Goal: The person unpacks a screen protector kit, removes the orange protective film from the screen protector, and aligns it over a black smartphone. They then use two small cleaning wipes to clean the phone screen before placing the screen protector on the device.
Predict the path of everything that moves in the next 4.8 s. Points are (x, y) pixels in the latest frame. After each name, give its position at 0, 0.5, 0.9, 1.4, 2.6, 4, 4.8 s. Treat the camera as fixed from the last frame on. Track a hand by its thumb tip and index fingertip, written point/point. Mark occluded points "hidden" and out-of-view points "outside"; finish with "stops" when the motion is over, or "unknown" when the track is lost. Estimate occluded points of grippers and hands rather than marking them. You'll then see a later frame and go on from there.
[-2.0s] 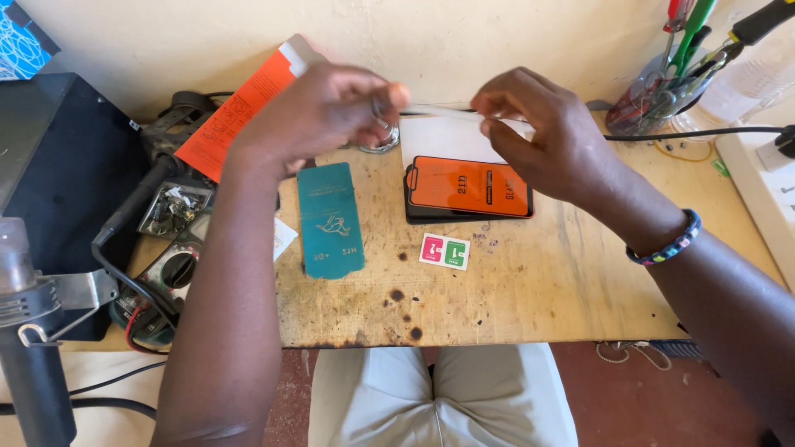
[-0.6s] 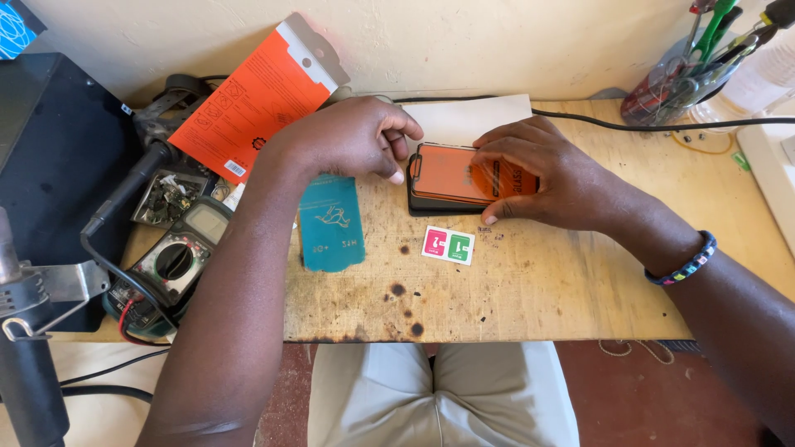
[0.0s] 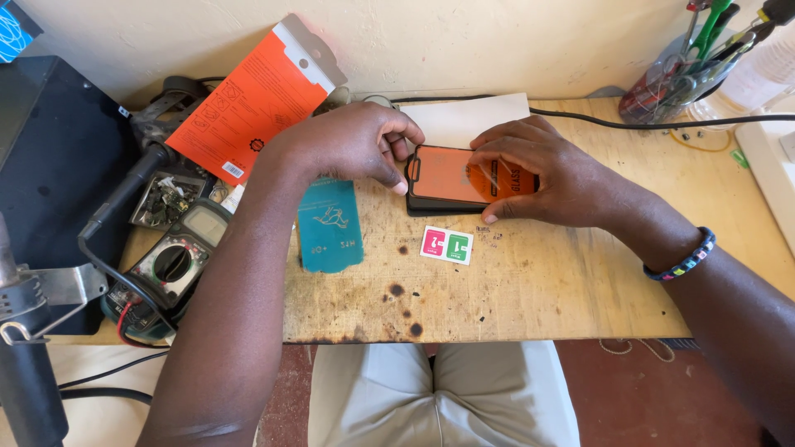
left hand: (400, 194)/(422, 150) (414, 208)/(428, 146) (412, 207)/(424, 147) (396, 201)/(417, 149) (403, 189)/(415, 155) stops
right hand: (487, 227)/(473, 166) (543, 161)/(527, 143) (552, 177)/(534, 152) (549, 192)/(541, 161) (547, 204)/(561, 186) stops

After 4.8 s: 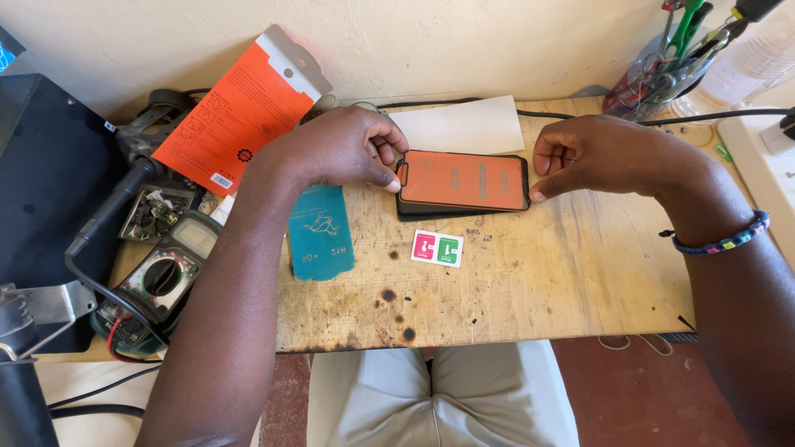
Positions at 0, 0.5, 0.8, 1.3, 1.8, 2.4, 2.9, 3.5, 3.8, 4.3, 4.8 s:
clear glass screen protector with black border: (463, 180) (462, 180) (461, 180) (465, 176) (389, 148) (303, 244) stops
orange-backed screen protector: (461, 180) (461, 180) (461, 180) (461, 180) (461, 180) (461, 180) (454, 180) (446, 121) (435, 121) (428, 128) (428, 128)
left hand: (396, 191)/(404, 159) (395, 192)/(405, 157) (395, 193)/(404, 157) (397, 163)/(405, 153) (326, 24)/(336, 30) (395, 118)/(397, 128) (395, 127)/(402, 135) (383, 129)/(398, 130) (383, 147)/(394, 157) (371, 177)/(400, 164) (385, 170)/(398, 163)
right hand: (534, 198)/(547, 182) (526, 218)/(514, 159) (520, 218)/(513, 163) (527, 209)/(516, 154) (436, 192)/(456, 133) (465, 219)/(453, 146) (474, 208)/(457, 155) (469, 145)/(457, 112) (470, 138)/(463, 124) (474, 202)/(479, 165) (468, 225)/(461, 180)

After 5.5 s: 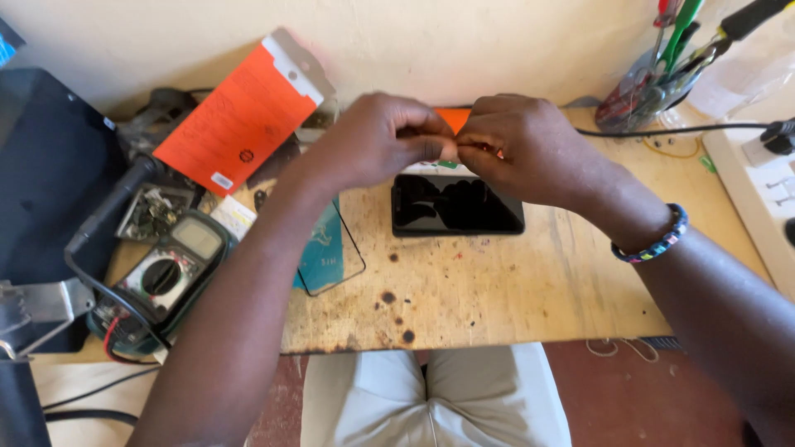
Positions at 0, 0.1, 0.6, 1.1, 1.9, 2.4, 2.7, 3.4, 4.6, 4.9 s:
pink and green wipe packet: (441, 161) (440, 146) (430, 136) (429, 126) (419, 109) (419, 108) (413, 113) (428, 136) (424, 142) (424, 142)
torn green strip of wipe packet: hidden hidden hidden hidden (435, 156) (435, 156) (435, 156) (446, 135) (455, 140) (455, 140)
left hand: (454, 142)/(454, 147) (445, 147)/(452, 142) (432, 116)/(436, 132) (435, 104)/(442, 124) (422, 93)/(433, 95) (423, 93)/(433, 93) (421, 98)/(424, 93) (444, 131)/(442, 133) (441, 105)/(444, 117) (447, 115)/(449, 99)
right hand: (457, 148)/(472, 157) (456, 139)/(464, 150) (444, 127)/(448, 128) (447, 118)/(449, 125) (458, 121)/(451, 119) (450, 138)/(435, 134) (450, 146)/(425, 143) (453, 119)/(452, 117) (463, 102)/(453, 113) (461, 94)/(455, 112)

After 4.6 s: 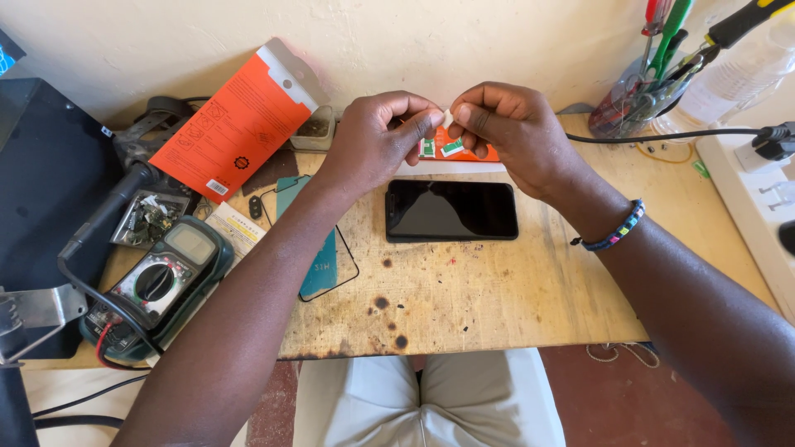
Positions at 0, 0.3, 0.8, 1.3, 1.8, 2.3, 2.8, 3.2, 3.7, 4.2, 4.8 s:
small white cleaning wipe: (447, 118) (446, 115) (449, 117) (449, 118) (448, 121) (437, 106) (447, 106) (452, 109) (441, 132) (432, 138) (412, 204)
left hand: (439, 114)/(442, 126) (445, 124)/(447, 109) (448, 121)/(443, 116) (443, 127)/(436, 123) (462, 138)/(452, 118) (435, 107)/(436, 106) (428, 95)/(445, 103) (439, 104)/(446, 118) (435, 128)/(442, 139) (429, 135)/(432, 155) (400, 159)/(393, 175)
right hand: (460, 111)/(451, 121) (458, 103)/(453, 120) (458, 104)/(450, 121) (461, 108)/(458, 118) (456, 111)/(457, 107) (454, 116)/(448, 112) (453, 116)/(460, 125) (453, 122)/(462, 125) (448, 129)/(453, 139) (427, 151)/(441, 137) (417, 208)/(408, 191)

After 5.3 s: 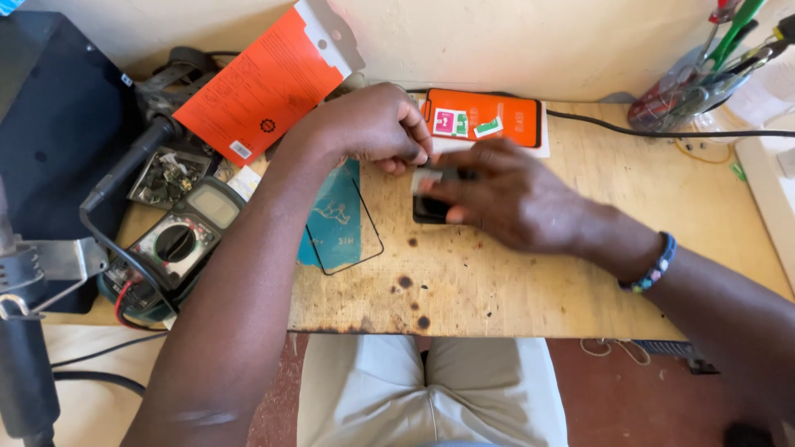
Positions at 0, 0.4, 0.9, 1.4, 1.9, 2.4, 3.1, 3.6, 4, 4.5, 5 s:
black smartphone: (475, 195) (475, 195) (475, 195) (474, 194) (477, 197) (480, 194) (490, 197) (487, 197) (495, 199) (489, 198) (494, 189)
small white cleaning wipe: (424, 181) (428, 168) (427, 163) (421, 171) (425, 199) (454, 209) (503, 188) (489, 177) (509, 180) (499, 180) (492, 163)
left hand: (424, 164)/(435, 167) (424, 161)/(436, 165) (412, 157)/(434, 167) (415, 235)/(424, 162) (417, 229)/(428, 168) (418, 229)/(428, 165) (421, 231)/(424, 165) (428, 246)/(419, 166) (424, 195)/(428, 171) (439, 250)/(443, 165) (438, 236)/(450, 153)
right hand: (453, 217)/(427, 186) (449, 207)/(430, 177) (453, 196)/(434, 168) (451, 196)/(431, 164) (453, 221)/(426, 189) (473, 225)/(451, 205) (500, 190)/(490, 186) (505, 178)/(488, 173) (507, 176)/(497, 168) (500, 201)/(499, 183) (493, 235)/(492, 164)

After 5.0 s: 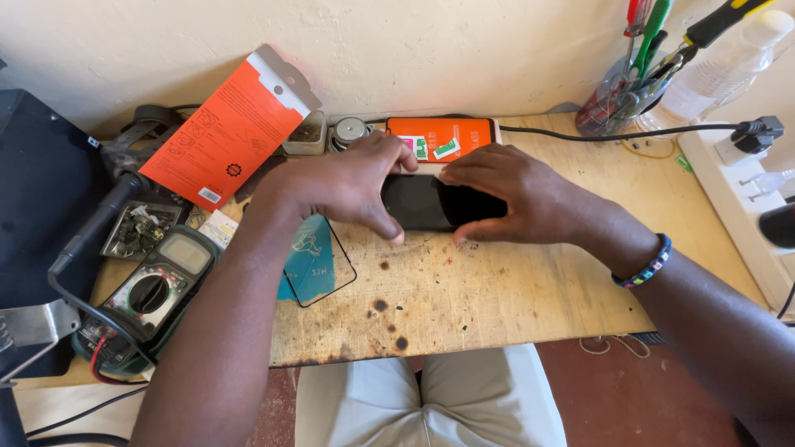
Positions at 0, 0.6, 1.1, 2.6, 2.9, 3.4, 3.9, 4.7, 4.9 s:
black smartphone: (445, 202) (450, 133) (426, 144) (438, 148) (443, 154) (448, 162) (450, 170) (421, 159) (436, 149)
small white cleaning wipe: (441, 178) (470, 115) (446, 127) (427, 151) (420, 160) (425, 147) (450, 87) (398, 231) (411, 179)
left hand: (400, 252)/(405, 172) (422, 102)/(403, 77) (365, 88)/(429, 110) (391, 97)/(398, 96) (404, 92)/(468, 126) (425, 99)/(483, 145) (425, 102)/(489, 163) (406, 92)/(458, 103) (404, 87)/(464, 90)
right hand: (452, 246)/(443, 179) (446, 166)/(464, 121) (422, 154)/(443, 138) (426, 133)/(439, 129) (420, 144)/(476, 77) (430, 129)/(498, 71) (451, 88)/(496, 57) (395, 220)/(449, 59) (395, 191)/(469, 33)

